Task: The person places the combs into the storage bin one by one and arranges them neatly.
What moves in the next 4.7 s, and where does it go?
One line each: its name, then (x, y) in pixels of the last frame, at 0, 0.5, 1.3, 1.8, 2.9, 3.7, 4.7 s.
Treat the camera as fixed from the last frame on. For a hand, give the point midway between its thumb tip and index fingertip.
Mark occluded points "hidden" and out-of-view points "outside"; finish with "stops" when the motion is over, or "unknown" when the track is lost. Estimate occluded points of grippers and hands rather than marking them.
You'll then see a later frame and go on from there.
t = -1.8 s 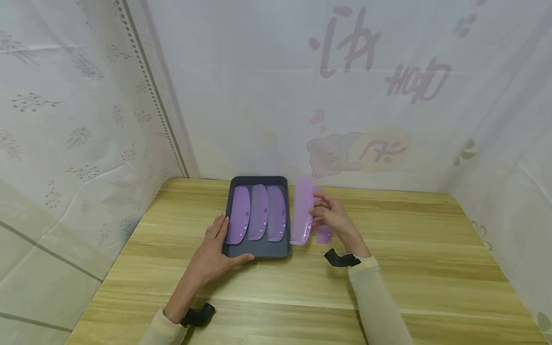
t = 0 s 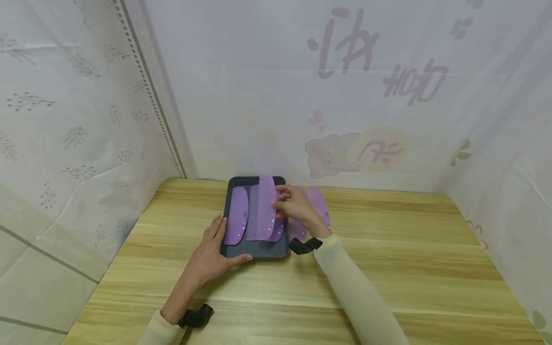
translucent purple comb: (267, 207) (260, 209) (257, 214) stops
right hand: (265, 197) (260, 197) (258, 197) (261, 194) (286, 196) (305, 196) (315, 206)

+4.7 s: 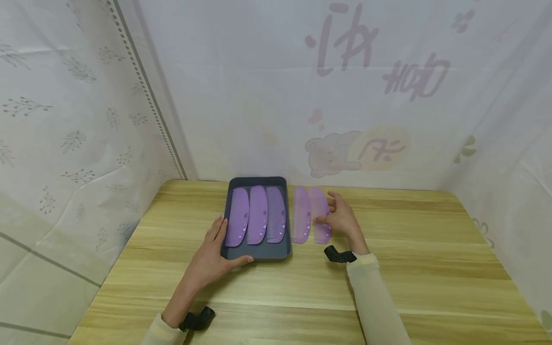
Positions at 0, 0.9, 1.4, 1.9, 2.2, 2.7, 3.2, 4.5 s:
translucent purple comb: (321, 216) (324, 219) (325, 215) (320, 208) (313, 208) (303, 208) (291, 210) (276, 213)
right hand: (316, 206) (322, 213) (325, 207) (320, 201) (314, 201) (303, 201) (291, 202) (286, 196)

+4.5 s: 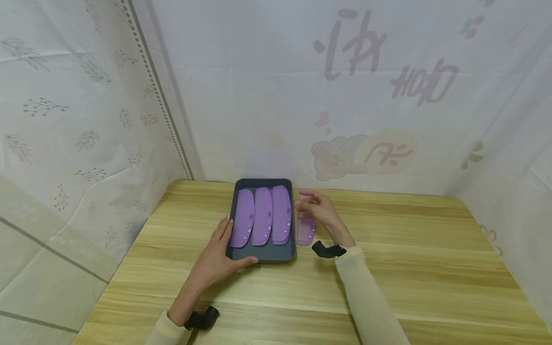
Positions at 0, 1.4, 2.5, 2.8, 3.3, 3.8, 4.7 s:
translucent purple comb: (306, 218) (306, 217) (308, 217) (309, 217) (308, 211) (304, 207) (293, 209)
right hand: (292, 198) (300, 211) (308, 210) (308, 209) (308, 203) (306, 199) (292, 200)

